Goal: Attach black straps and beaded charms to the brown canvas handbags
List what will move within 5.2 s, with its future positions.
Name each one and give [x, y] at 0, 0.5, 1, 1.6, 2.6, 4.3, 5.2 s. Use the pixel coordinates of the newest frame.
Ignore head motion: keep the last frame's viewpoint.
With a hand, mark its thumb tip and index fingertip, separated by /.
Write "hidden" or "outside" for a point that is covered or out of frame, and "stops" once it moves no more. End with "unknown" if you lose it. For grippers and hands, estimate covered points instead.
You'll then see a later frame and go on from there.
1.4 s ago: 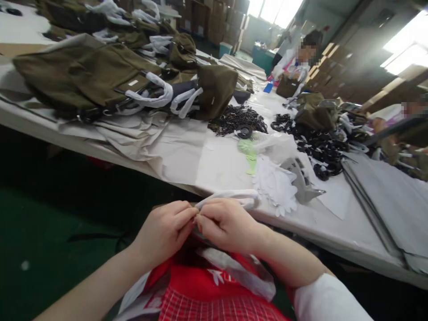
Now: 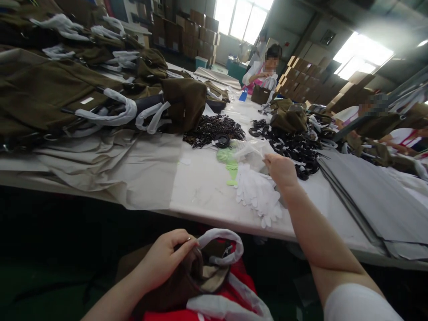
brown canvas handbag: [179, 281] [171, 285] [168, 294] [169, 291] [165, 294] [173, 288] [168, 293]
thin plastic tag fastener: hidden [210, 190] [223, 175] [195, 198] hidden hidden [185, 264]
left hand: [196, 241]/[195, 255] [194, 245]/[198, 250] [192, 249]/[194, 258] [189, 249]/[193, 257] [186, 246]/[189, 256] [178, 245]/[176, 259] [178, 264]/[187, 265]
right hand: [264, 161]/[263, 160] [210, 184]/[211, 190] [222, 169]/[223, 175] [195, 192]/[192, 198] [189, 266]/[209, 291] unknown

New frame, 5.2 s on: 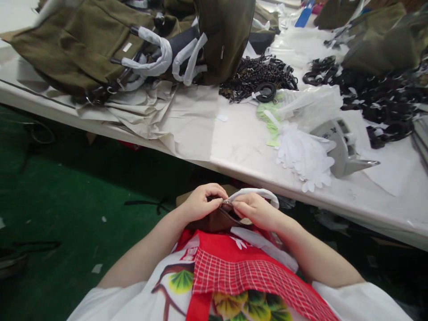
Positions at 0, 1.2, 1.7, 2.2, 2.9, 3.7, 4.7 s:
brown canvas handbag: [215, 218] [222, 192] [225, 187] [227, 181] [217, 193] [216, 196] [238, 186]
coiled black strap: [265, 93] [265, 93] [265, 93] [260, 96] [242, 135] [235, 145] [240, 146]
thin plastic tag fastener: [228, 202] [229, 172] [233, 173] [237, 174] [237, 171] hidden hidden
left hand: [222, 201]/[229, 203] [230, 165]/[225, 174] [250, 101]/[257, 95] [262, 108]/[259, 103] [221, 150]/[228, 146] [223, 170]/[229, 168] [241, 162]/[233, 171]
right hand: [235, 204]/[244, 216] [230, 179]/[221, 187] unknown

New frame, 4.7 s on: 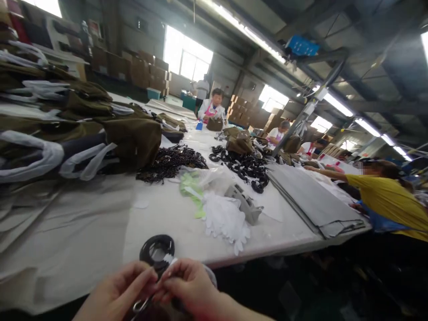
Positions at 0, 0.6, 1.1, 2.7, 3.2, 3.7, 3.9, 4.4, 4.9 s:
brown canvas handbag: [164, 310] outside outside outside outside outside [145, 311] [134, 301] outside
coiled black strap: [158, 252] [158, 253] [158, 253] [159, 252] [160, 252] [139, 238] stops
left hand: [162, 271]/[157, 285] [160, 287]/[162, 292] [163, 283]/[163, 291] [152, 275]/[149, 286] [155, 277]/[150, 288] [144, 277]/[141, 287] [118, 265]/[113, 273] [89, 260]/[78, 270] [69, 264]/[63, 271]
right hand: [164, 283]/[167, 276] [167, 286]/[170, 283] [166, 288]/[164, 290] unknown

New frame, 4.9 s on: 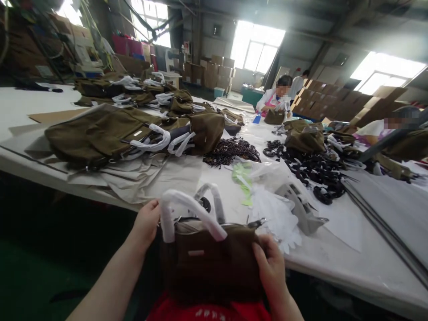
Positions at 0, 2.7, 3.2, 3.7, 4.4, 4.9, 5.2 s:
brown canvas handbag: [209, 263] hidden [204, 239] [201, 252] stops
beaded flower charm: hidden [247, 153] [255, 196] [248, 228] [242, 236] [235, 239] [233, 239]
right hand: [250, 244]/[249, 245] [244, 151]/[245, 154] [263, 183]/[257, 185] [256, 221]/[251, 224] [250, 235]/[247, 241] [240, 241]/[237, 240] [239, 237]/[238, 244]

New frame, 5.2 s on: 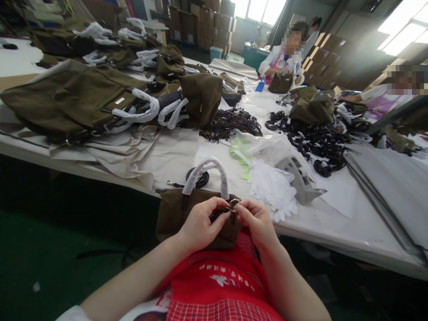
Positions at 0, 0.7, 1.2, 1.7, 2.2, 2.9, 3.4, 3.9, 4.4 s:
beaded flower charm: [231, 209] [224, 215] [227, 234] [225, 235] [239, 225] [236, 216] [228, 207] [227, 203] [225, 218]
left hand: [228, 214]/[230, 209] [228, 206]/[223, 214] [226, 208]/[227, 208] [232, 210]/[224, 215] [225, 192]/[221, 191] [228, 196]/[224, 196] [230, 193]/[230, 194] [232, 186]/[227, 188] [226, 183]/[222, 185]
right hand: [237, 207]/[236, 213] [235, 215]/[234, 208] [231, 218]/[226, 221] [232, 214]/[229, 222] [237, 205]/[236, 215] [234, 199]/[232, 207] [227, 204]/[224, 209] [225, 207]/[225, 202] [231, 213]/[232, 204]

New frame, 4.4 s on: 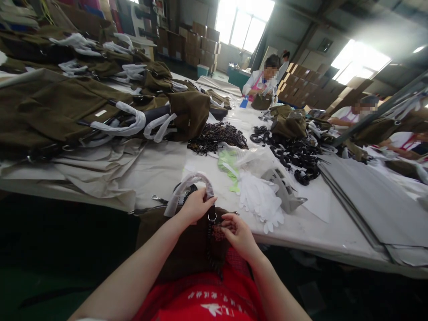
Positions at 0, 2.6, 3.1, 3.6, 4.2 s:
brown canvas handbag: [189, 116] [189, 116] [203, 112] [193, 216] [167, 243]
left hand: [216, 198]/[212, 199] [175, 141]/[173, 138] [198, 107]/[193, 106] [165, 192]/[171, 173] [145, 230]/[154, 226]

